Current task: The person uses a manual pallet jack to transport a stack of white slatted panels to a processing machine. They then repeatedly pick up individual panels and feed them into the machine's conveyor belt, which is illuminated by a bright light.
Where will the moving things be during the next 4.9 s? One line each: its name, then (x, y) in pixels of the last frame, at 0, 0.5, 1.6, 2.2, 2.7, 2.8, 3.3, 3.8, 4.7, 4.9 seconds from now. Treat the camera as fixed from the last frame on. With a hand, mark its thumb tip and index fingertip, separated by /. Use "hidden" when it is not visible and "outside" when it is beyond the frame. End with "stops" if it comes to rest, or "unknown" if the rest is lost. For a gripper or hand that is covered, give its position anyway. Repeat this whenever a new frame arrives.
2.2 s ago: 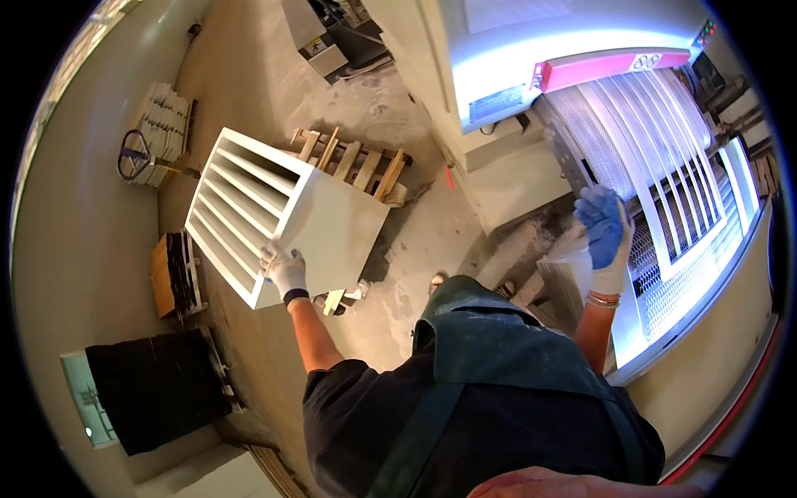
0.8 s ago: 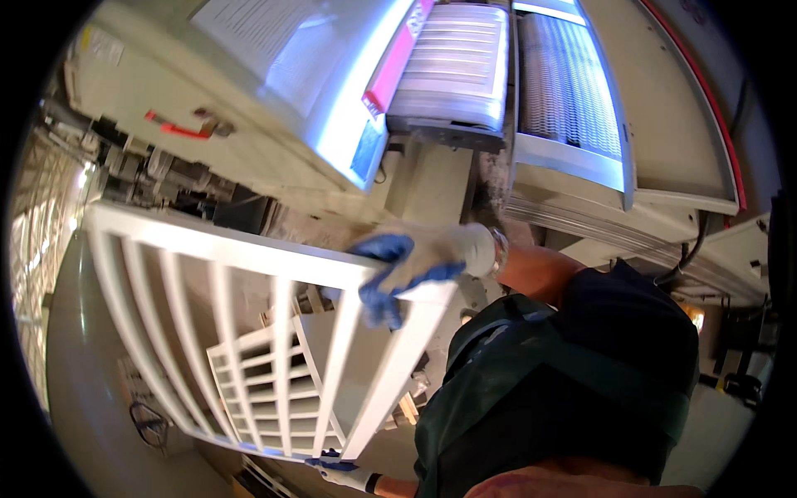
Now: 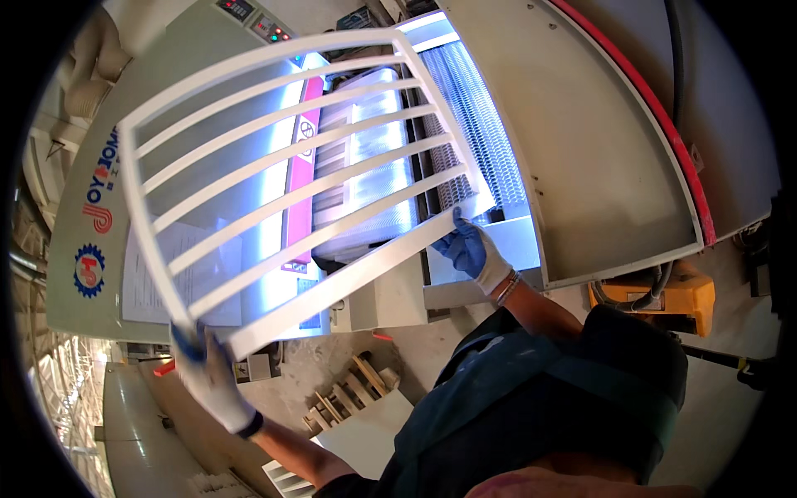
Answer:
white slatted panel: (299, 187) (401, 146) (405, 152) (346, 186) (346, 186) (346, 186) (346, 186) (346, 186) hidden hidden
white slatted panel: (289, 481) (289, 481) (289, 481) outside outside (339, 496) (297, 480) (201, 323) (404, 136) (408, 130)
left hand: (203, 329)/(179, 319) (294, 203)/(279, 202) (345, 300)/(331, 296) outside outside outside outside (261, 492)/(247, 490) (321, 199)/(315, 201) (343, 187)/(339, 189)
right hand: (459, 213)/(446, 212) (500, 191)/(493, 189) (486, 152)/(483, 161) (370, 333)/(367, 337) (417, 447)/(419, 447) (420, 442)/(418, 441) (353, 456)/(329, 432) (378, 297)/(365, 289) (495, 183)/(487, 185) (505, 171)/(497, 172)

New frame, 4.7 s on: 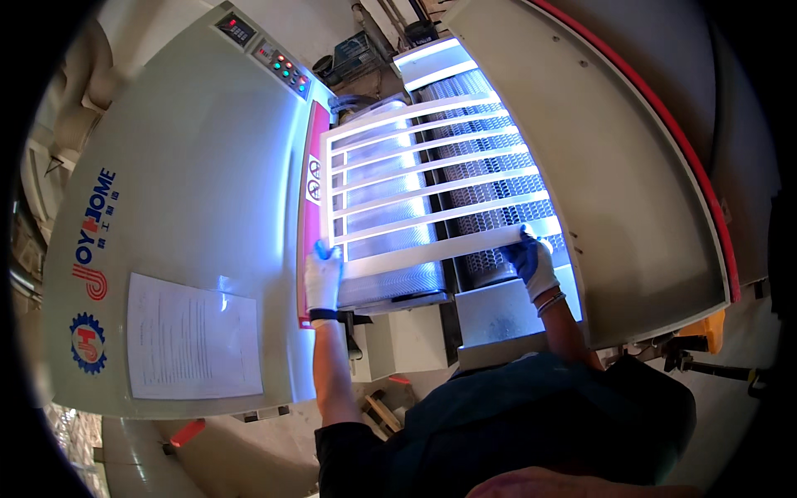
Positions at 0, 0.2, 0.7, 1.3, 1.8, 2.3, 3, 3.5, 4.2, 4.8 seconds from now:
white slatted panel: (433, 184) (433, 174) (417, 191) (366, 246) (366, 246) (366, 246) (366, 246) (366, 246) hidden hidden
white slatted panel: outside outside outside outside outside outside (241, 481) (318, 268) (424, 183) (423, 187)
left hand: (339, 250)/(332, 251) (360, 234)/(355, 235) (362, 256)/(345, 246) outside outside outside outside (233, 437)/(225, 429) (330, 235)/(326, 245) (359, 243)/(348, 243)
right hand: (525, 230)/(516, 232) (531, 215)/(522, 215) (522, 208)/(515, 225) (420, 305)/(412, 320) (420, 458)/(422, 461) (441, 487)/(436, 481) (381, 477)/(348, 448) (488, 285)/(473, 283) (527, 228)/(518, 229) (537, 210)/(525, 222)

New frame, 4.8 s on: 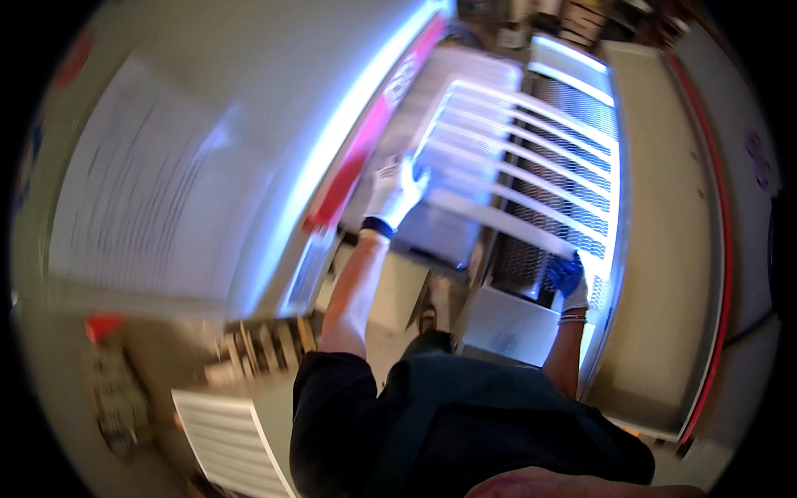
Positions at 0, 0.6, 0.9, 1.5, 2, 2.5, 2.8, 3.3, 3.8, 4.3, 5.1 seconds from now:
white slatted panel: (523, 168) (461, 194) (461, 194) (461, 194) (461, 194) (461, 194) (461, 194) hidden hidden hidden hidden
white slatted panel: (228, 448) (228, 448) (236, 453) (274, 454) (239, 452) (192, 308) (414, 215) (545, 185) (544, 169) (501, 169) (383, 292)
white slatted panel: hidden hidden hidden (225, 441) (225, 441) (225, 441) (225, 441) (225, 441) (225, 441) (225, 441) (242, 446)
left hand: (424, 171)/(412, 163) (299, 446)/(281, 448) (301, 480)/(283, 485) (277, 494)/outside outside/(285, 495) (214, 487)/(199, 473) (204, 404)/(152, 381) (385, 173)/(362, 141) (432, 164)/(418, 149) (385, 258)/(372, 241) (304, 475)/(289, 480)
right hand: (578, 254)/(560, 255) (505, 254)/(483, 251) (395, 348)/(385, 351) (359, 441)/(357, 437) (302, 488)/(292, 473) (433, 362)/(416, 356) (539, 299)/(525, 289) (565, 275)/(551, 269) (582, 258)/(570, 254) (569, 238)/(556, 245) (357, 390)/(352, 394)

